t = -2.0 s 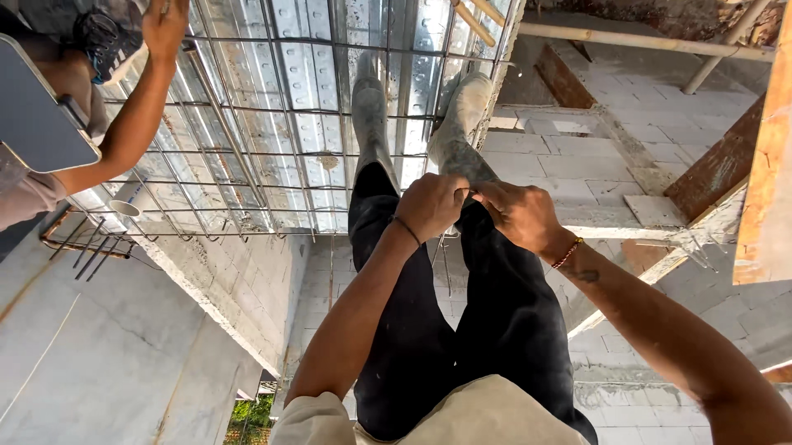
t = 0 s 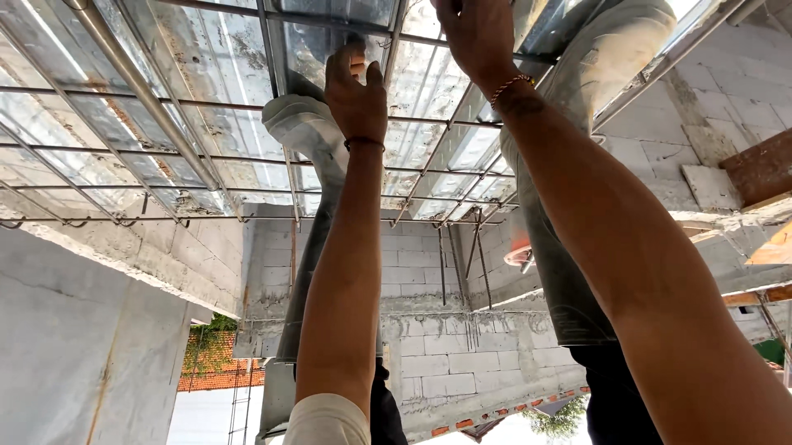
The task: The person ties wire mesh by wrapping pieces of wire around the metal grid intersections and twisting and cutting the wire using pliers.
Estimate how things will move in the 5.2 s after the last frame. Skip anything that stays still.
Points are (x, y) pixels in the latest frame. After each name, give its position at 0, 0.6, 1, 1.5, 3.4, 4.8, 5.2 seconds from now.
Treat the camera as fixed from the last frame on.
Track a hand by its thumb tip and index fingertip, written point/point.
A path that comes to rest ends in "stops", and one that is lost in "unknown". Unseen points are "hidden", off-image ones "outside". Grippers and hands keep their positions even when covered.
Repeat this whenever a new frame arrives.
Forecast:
thin tie wire piece: hidden (401, 53) (401, 58) (405, 21) (393, 9) (372, 2) hidden
left hand: (372, 64)/(361, 48) (393, 46)/(397, 38) (400, 61)/(410, 17) (416, 45)/outside outside/(400, 20) (379, 31)/(380, 19) (441, 11)/(455, 14)
right hand: outside/(445, 9) (405, 62)/(394, 52) (399, 69)/(405, 73) (410, 17)/(411, 13) unknown

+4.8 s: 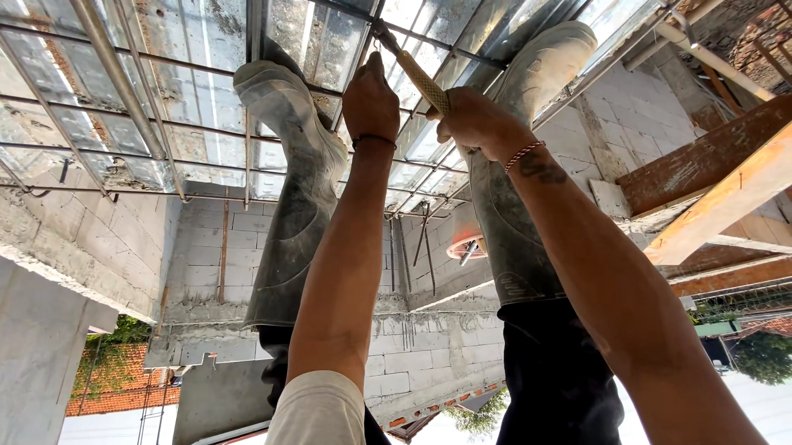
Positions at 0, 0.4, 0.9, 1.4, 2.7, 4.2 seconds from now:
yellow-handled pliers: (420, 78) (429, 78) (428, 83) (425, 80) (437, 99) (567, 150)
left hand: (378, 70)/(380, 59) (444, 64)/(452, 67) (422, 72)/(445, 88) (431, 43)/(446, 55) (443, 58)/(427, 78) (753, 306)/outside
right hand: (438, 135)/(435, 118) (430, 137)/(436, 105) (434, 140)/(426, 142) (433, 130)/(430, 144) (437, 143)/(423, 138) (557, 171)/(538, 186)

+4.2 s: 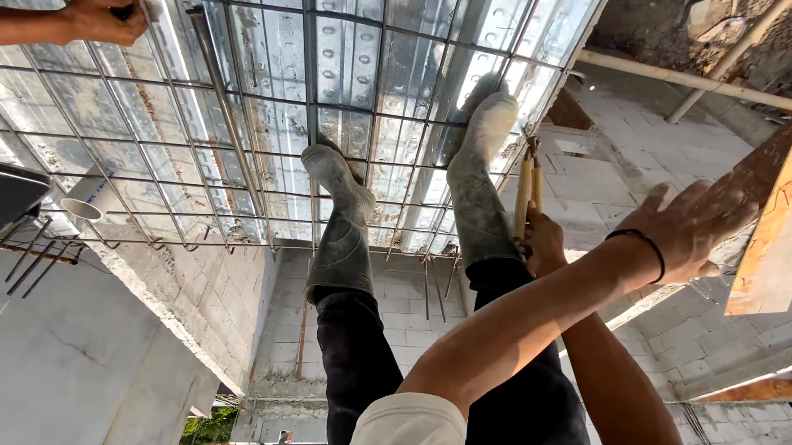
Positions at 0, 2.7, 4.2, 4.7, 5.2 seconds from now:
yellow-handled pliers: (530, 188) hidden outside stops
long thin tie wire: hidden (518, 171) (413, 365) (413, 424) (346, 419)
left hand: (716, 270)/(759, 209) outside (416, 362)/(422, 349) (410, 389)/(417, 377) (394, 392)/(385, 373)
right hand: (527, 204)/(519, 219) (448, 135)/outside (409, 378)/(384, 337) (390, 391)/(377, 344) outside/(287, 416)

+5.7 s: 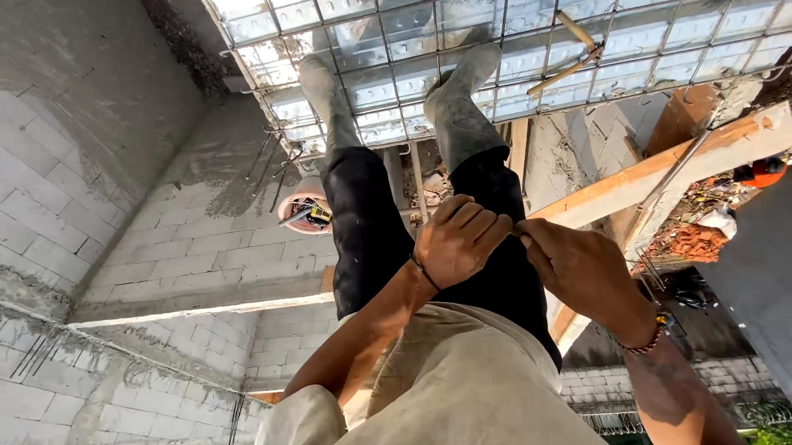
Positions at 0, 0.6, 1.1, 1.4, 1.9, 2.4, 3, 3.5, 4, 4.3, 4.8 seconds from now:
yellow-handled pliers: (573, 54) (573, 54) (573, 54) (573, 54) (573, 54) (573, 54) (573, 54) (642, 95) (585, 66) (534, 40) (491, 50)
long thin tie wire: (515, 230) (445, 118) (458, 46) (462, 53) (449, 52) (431, 48) (488, 45) (500, 91) (435, 84) stops
left hand: (499, 228)/(506, 215) (426, 120)/(421, 124) (390, 10)/(393, 11) (407, 23)/(416, 9) (410, 27)/(418, 24) (405, 21)/(426, 5) (418, 12)/(418, 1) (438, 27)/(434, 18) (359, 68)/(360, 47) (457, 77)/(453, 37) (417, 88)/(434, 64)
right hand: (523, 238)/(525, 225) (460, 123)/(453, 114) (454, 45)/(449, 41) (441, 40)/(437, 42) (435, 43)/(431, 46) (426, 52)/(422, 53) (432, 26)/(445, 40) (615, 93)/(636, 107) unknown

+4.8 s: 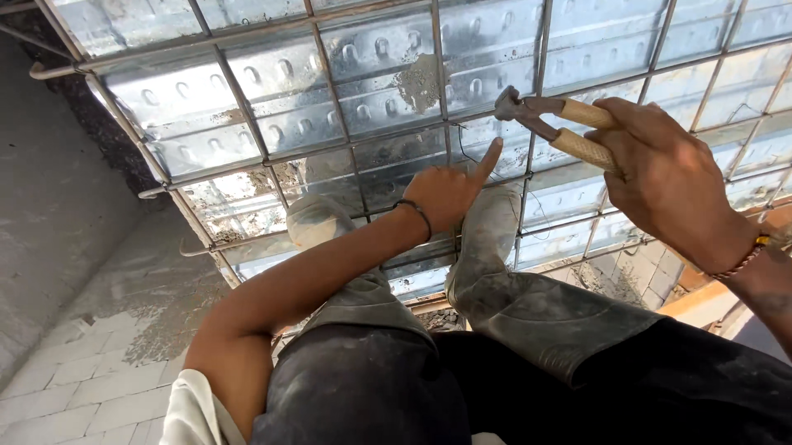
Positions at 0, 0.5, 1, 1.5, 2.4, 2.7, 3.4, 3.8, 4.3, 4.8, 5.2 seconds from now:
yellow-handled pliers: (577, 127) (519, 130) (509, 138) (496, 170) (512, 181) (501, 175) (481, 172) (489, 182) (522, 102) (525, 34) (525, 34)
long thin tie wire: (468, 151) (490, 182) (510, 190) hidden hidden hidden (541, 299) (553, 262) (570, 206) (538, 205) (530, 204)
left hand: (469, 188)/(492, 154) (464, 180)/(466, 167) (476, 166)/(480, 152) (542, 150)/(559, 114) (556, 182)/(582, 158) (541, 169)/(556, 147) (528, 188)/(535, 180) (542, 194)/(538, 190) (529, 151)/(543, 143) (476, 177)/(471, 171) (484, 215)/(489, 203)
right hand: (594, 170)/(581, 152) (561, 165)/(563, 127) (557, 175)/(572, 150) (537, 215)/(558, 176) (556, 210)/(571, 199) (561, 209)/(576, 170) (541, 215)/(518, 227) (533, 235)/(536, 219) (578, 111)/(604, 112) (488, 90)/(482, 97) (446, 117)/(455, 155)

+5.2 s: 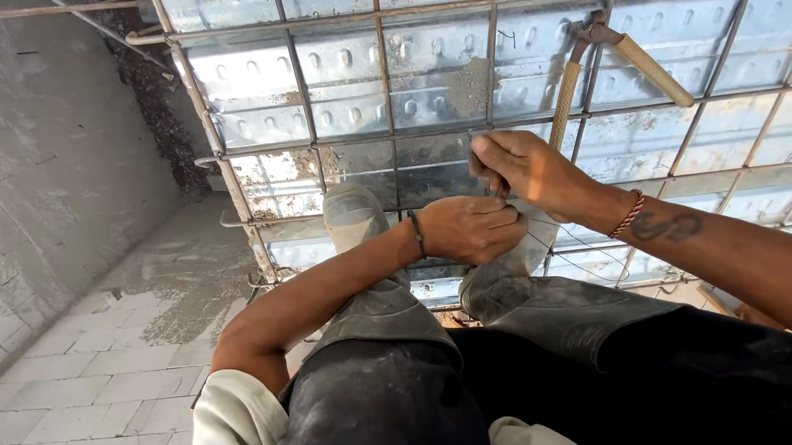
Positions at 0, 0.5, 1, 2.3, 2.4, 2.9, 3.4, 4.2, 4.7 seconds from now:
long thin tie wire: (557, 231) (557, 234) (604, 162) (530, 96) (535, 90) (528, 91) (383, 149) (461, 132) (481, 155)
left hand: (505, 236)/(513, 225) (481, 195)/(492, 178) (466, 186)/(453, 196) (385, 164)/(375, 151) (382, 160)/(373, 154) (375, 149)/(371, 146) (386, 133)/(383, 120) (387, 145)/(374, 141) (379, 145)/(361, 144)
right hand: (481, 136)/(484, 174) (472, 161)/(477, 181) (497, 180)/(497, 173) (411, 124)/(418, 125) (408, 124)/(419, 124) (419, 121)/(423, 121) (397, 184)/(381, 147) (411, 154)/(417, 149) (407, 167)/(422, 172)

